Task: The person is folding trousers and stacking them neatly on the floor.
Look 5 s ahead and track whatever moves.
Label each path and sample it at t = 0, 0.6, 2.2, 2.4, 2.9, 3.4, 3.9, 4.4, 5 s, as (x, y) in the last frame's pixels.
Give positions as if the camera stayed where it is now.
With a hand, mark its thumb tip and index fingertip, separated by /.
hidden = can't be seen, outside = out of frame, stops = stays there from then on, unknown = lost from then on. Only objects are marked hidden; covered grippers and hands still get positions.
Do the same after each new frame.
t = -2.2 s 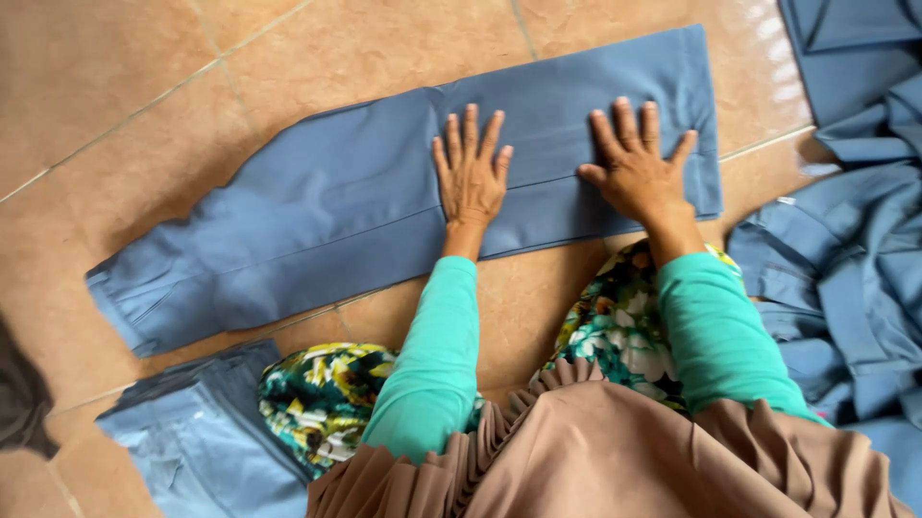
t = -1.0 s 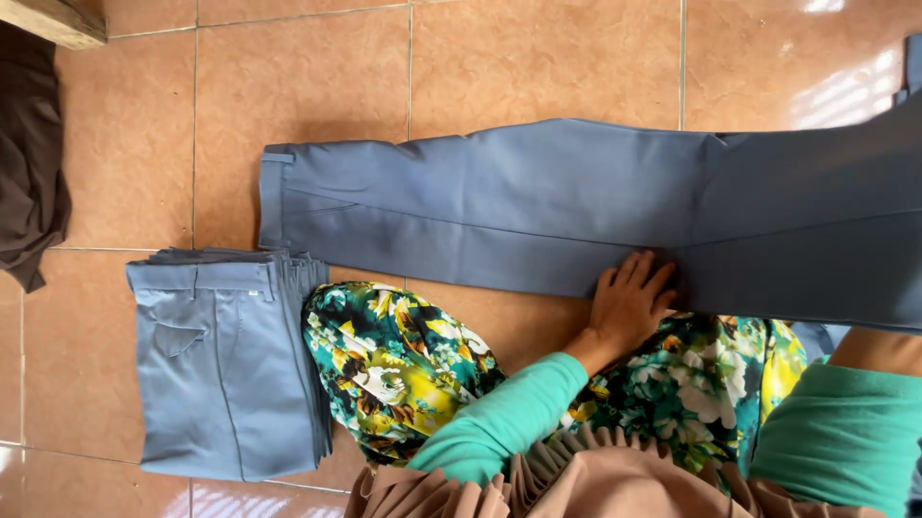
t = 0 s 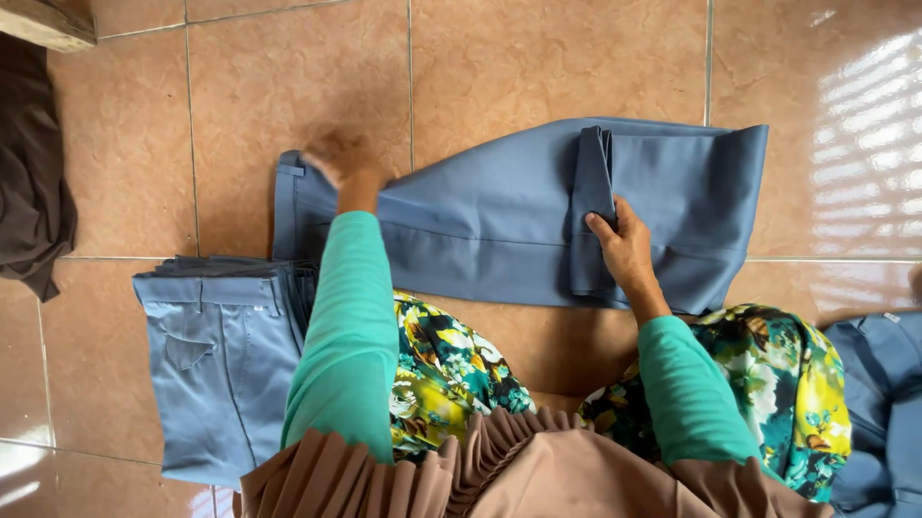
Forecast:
blue trousers: (526, 216) (507, 226) (594, 192) (534, 177) (518, 174) (536, 181) (612, 193) (546, 185) (534, 186)
left hand: (382, 157)/(354, 140) (306, 199)/(269, 211) (562, 193)/(558, 173) (513, 183)/(544, 182) (509, 204)/(493, 172) (522, 249)/(516, 217) (624, 220)/(634, 207) (465, 211)/(452, 190) (492, 214)/(474, 186)
right hand: (592, 218)/(599, 200) (590, 221)/(595, 208) outside (632, 218)/(639, 162) (728, 228)/(753, 207) (748, 211)/(748, 201) (701, 189)/(730, 170) (621, 223)/(627, 203) (517, 236)/(521, 203)

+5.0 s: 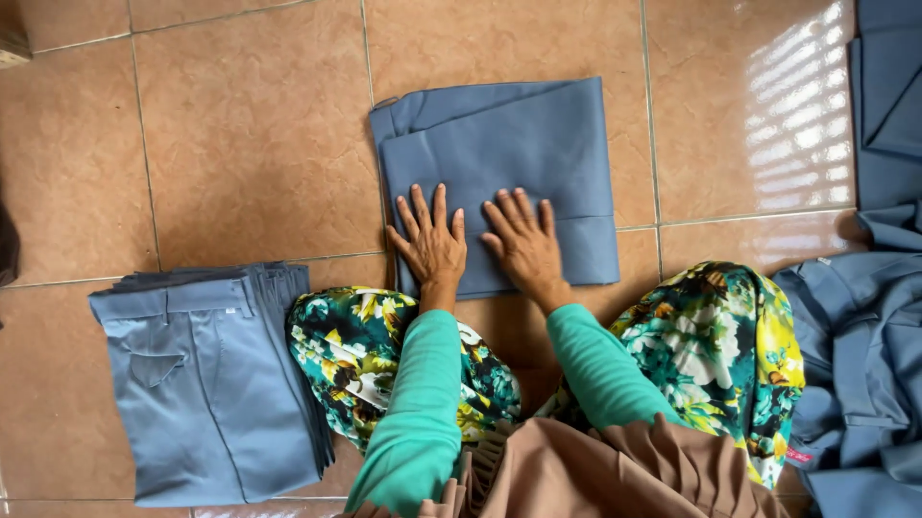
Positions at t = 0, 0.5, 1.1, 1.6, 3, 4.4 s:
blue trousers: (500, 184) (499, 184) (485, 196) (500, 193) (469, 225) (495, 238)
left hand: (460, 214)/(440, 188) (450, 226)/(422, 204) (444, 230)/(421, 206) (446, 236)/(424, 213) (428, 235)/(407, 237) (460, 305)/(453, 286)
right hand: (487, 234)/(488, 202) (508, 216)/(513, 182) (531, 106)/(556, 75) (551, 238)/(565, 206) (541, 290)/(520, 247) (611, 193)/(610, 201)

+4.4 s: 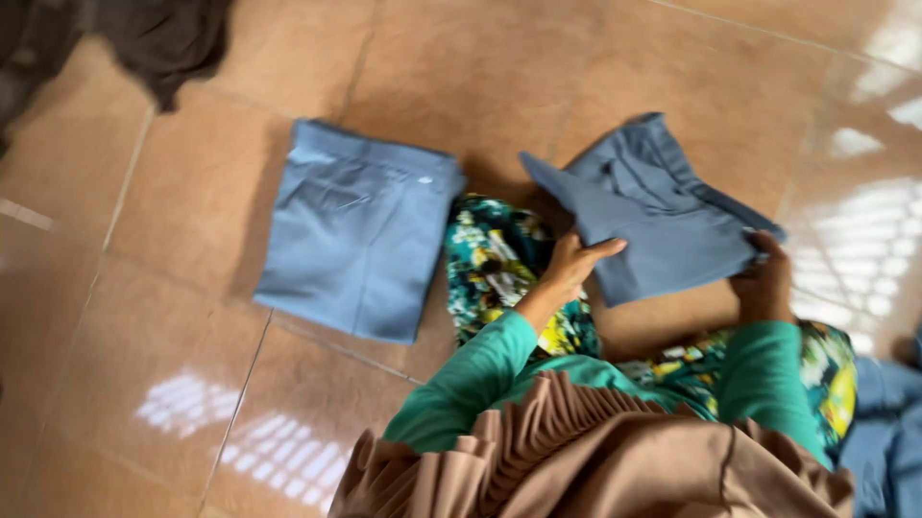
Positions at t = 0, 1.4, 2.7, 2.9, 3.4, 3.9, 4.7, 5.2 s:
blue trousers: (655, 216) (320, 256) (343, 273) stops
left hand: (618, 248)/(610, 234) (343, 352)/(318, 362) (448, 208)/(429, 179) (491, 203)/(476, 173) (606, 220)/(599, 187) (851, 330)/(887, 298) outside/(881, 511) (839, 411)/(858, 393)
right hand: (763, 230)/(757, 237) (402, 205)/(421, 172) (456, 200)/(456, 165) (503, 198)/(513, 162) (616, 218)/(640, 189) (865, 356)/(920, 351) outside (813, 453)/(824, 449)

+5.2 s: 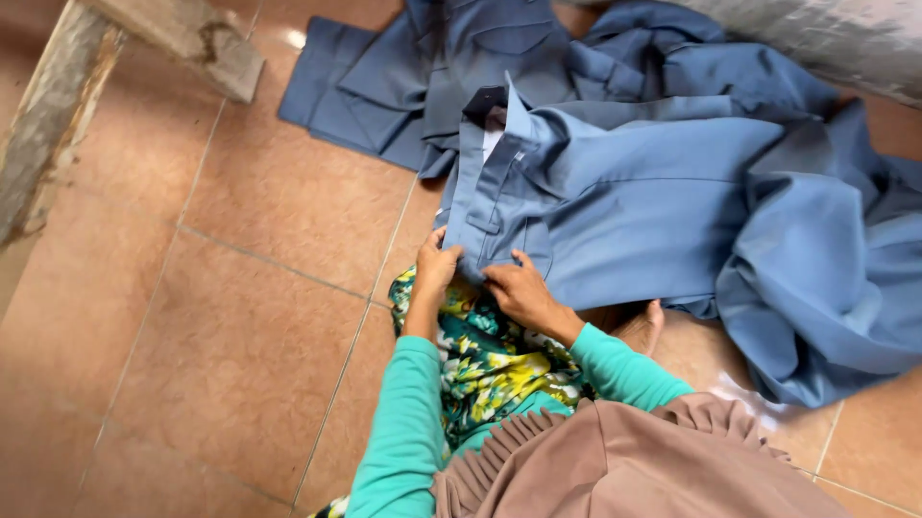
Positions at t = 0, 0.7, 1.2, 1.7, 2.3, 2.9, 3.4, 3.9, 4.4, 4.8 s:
blue trousers: (634, 201) (617, 206) (593, 225) (591, 237) (389, 209) (348, 326) (299, 430) (297, 446) (300, 485) (297, 490)
left hand: (462, 247)/(450, 225) (480, 231)/(466, 216) (444, 216)/(434, 209) (451, 220)/(444, 201) (170, 314)/(169, 298) outside outside (283, 503)/(316, 480) outside outside
right hand: (490, 285)/(484, 277) (470, 207)/(470, 207) (496, 180)/(496, 185) (529, 228)/(540, 211) (438, 114)/(444, 112) (389, 331)/(394, 330) (317, 457)/(323, 452) (346, 445)/(343, 445) (387, 318)/(383, 319) (349, 335)/(332, 336)

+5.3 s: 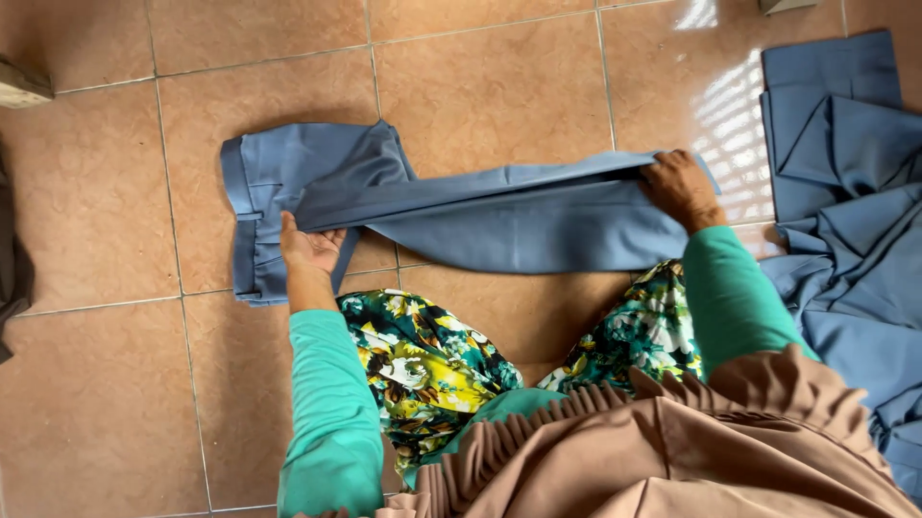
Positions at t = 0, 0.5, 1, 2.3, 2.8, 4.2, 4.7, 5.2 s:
blue trousers: (461, 213) (435, 176) (439, 204) (454, 205) (464, 195) (460, 185) (460, 188) (451, 205)
left hand: (277, 206)/(313, 201) (258, 238)/(281, 226) (336, 253)/(314, 266) (469, 169)/(472, 144) (472, 146)/(465, 117) (455, 211)/(476, 209) (473, 234)/(458, 212) (493, 242)/(487, 214)
right hand: (641, 179)/(646, 170) (629, 220)/(637, 224) (651, 215)/(649, 202) (668, 181)/(684, 171) (673, 199)/(711, 187) (537, 207)/(541, 158) (587, 195)/(596, 173) (603, 203)/(622, 179)

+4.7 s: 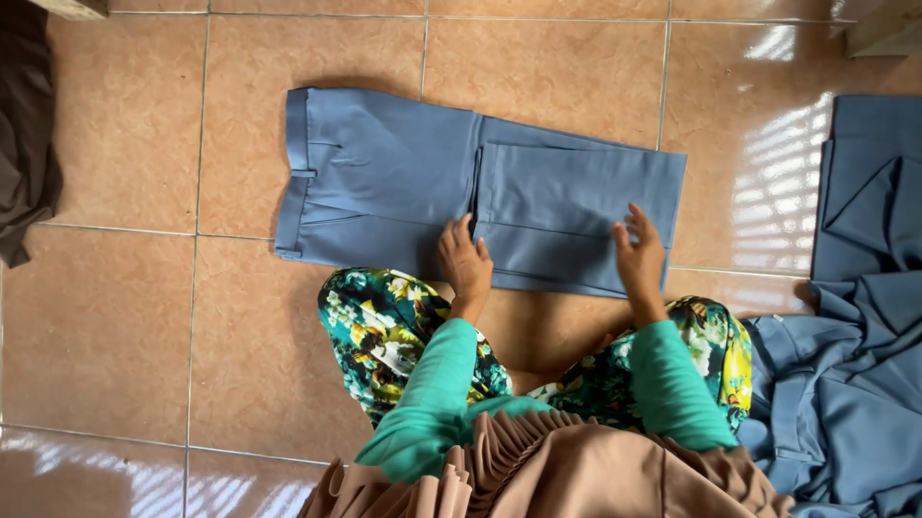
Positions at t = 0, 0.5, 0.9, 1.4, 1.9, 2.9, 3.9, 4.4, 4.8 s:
blue trousers: (483, 191) (470, 207) (466, 204) (464, 200) (469, 206) (516, 201) (511, 224) (444, 254) (539, 220)
left hand: (486, 240)/(475, 216) (505, 253)/(504, 224) (500, 254)/(503, 223) (502, 250)/(503, 220) (513, 253)/(514, 223) (454, 217)/(450, 220) (465, 260)/(436, 249) (433, 242)/(397, 233) (541, 279)/(535, 294)
right hand: (612, 225)/(626, 205) (625, 235)/(648, 214) (518, 211)/(526, 177) (650, 179)/(674, 155) (648, 256)/(662, 252) (524, 256)/(530, 226) (534, 319)/(554, 255) (501, 320)/(507, 316) (553, 296)/(562, 288)

